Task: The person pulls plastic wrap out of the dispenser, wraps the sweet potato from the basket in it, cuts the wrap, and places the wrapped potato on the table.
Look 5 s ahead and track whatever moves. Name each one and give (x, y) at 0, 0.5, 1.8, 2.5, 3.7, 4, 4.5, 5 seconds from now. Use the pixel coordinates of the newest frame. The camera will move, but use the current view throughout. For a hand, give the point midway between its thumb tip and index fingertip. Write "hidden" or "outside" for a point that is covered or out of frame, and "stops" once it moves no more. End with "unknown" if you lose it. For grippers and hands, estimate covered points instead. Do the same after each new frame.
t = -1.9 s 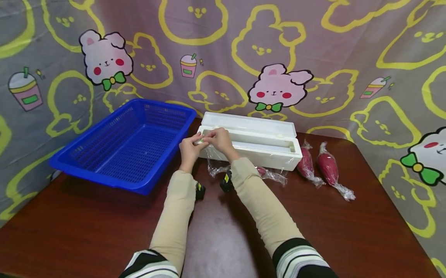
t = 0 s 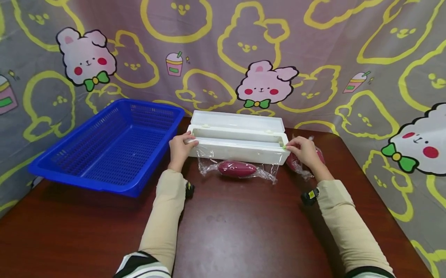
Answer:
sweet potato in plastic wrap: (237, 168) (237, 168) (237, 168) (237, 168) (234, 174) (234, 183) (235, 182) (237, 181)
left hand: (196, 140) (198, 141) (192, 137) (197, 151) (203, 157) (206, 169) (224, 175) (229, 183)
right hand: (288, 147) (287, 148) (290, 152) (280, 162) (276, 160) (275, 176) (262, 176) (246, 186)

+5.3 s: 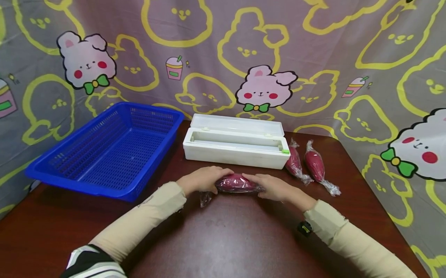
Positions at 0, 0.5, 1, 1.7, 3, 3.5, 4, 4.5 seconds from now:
sweet potato in plastic wrap: (237, 183) (236, 183) (237, 186) (239, 187) (239, 190) (239, 195) stops
left hand: (225, 184) (222, 181) (221, 182) (219, 184) (219, 184) (225, 190) (227, 194) (230, 184)
right hand: (250, 185) (252, 181) (253, 185) (260, 191) (256, 193) (248, 194) stops

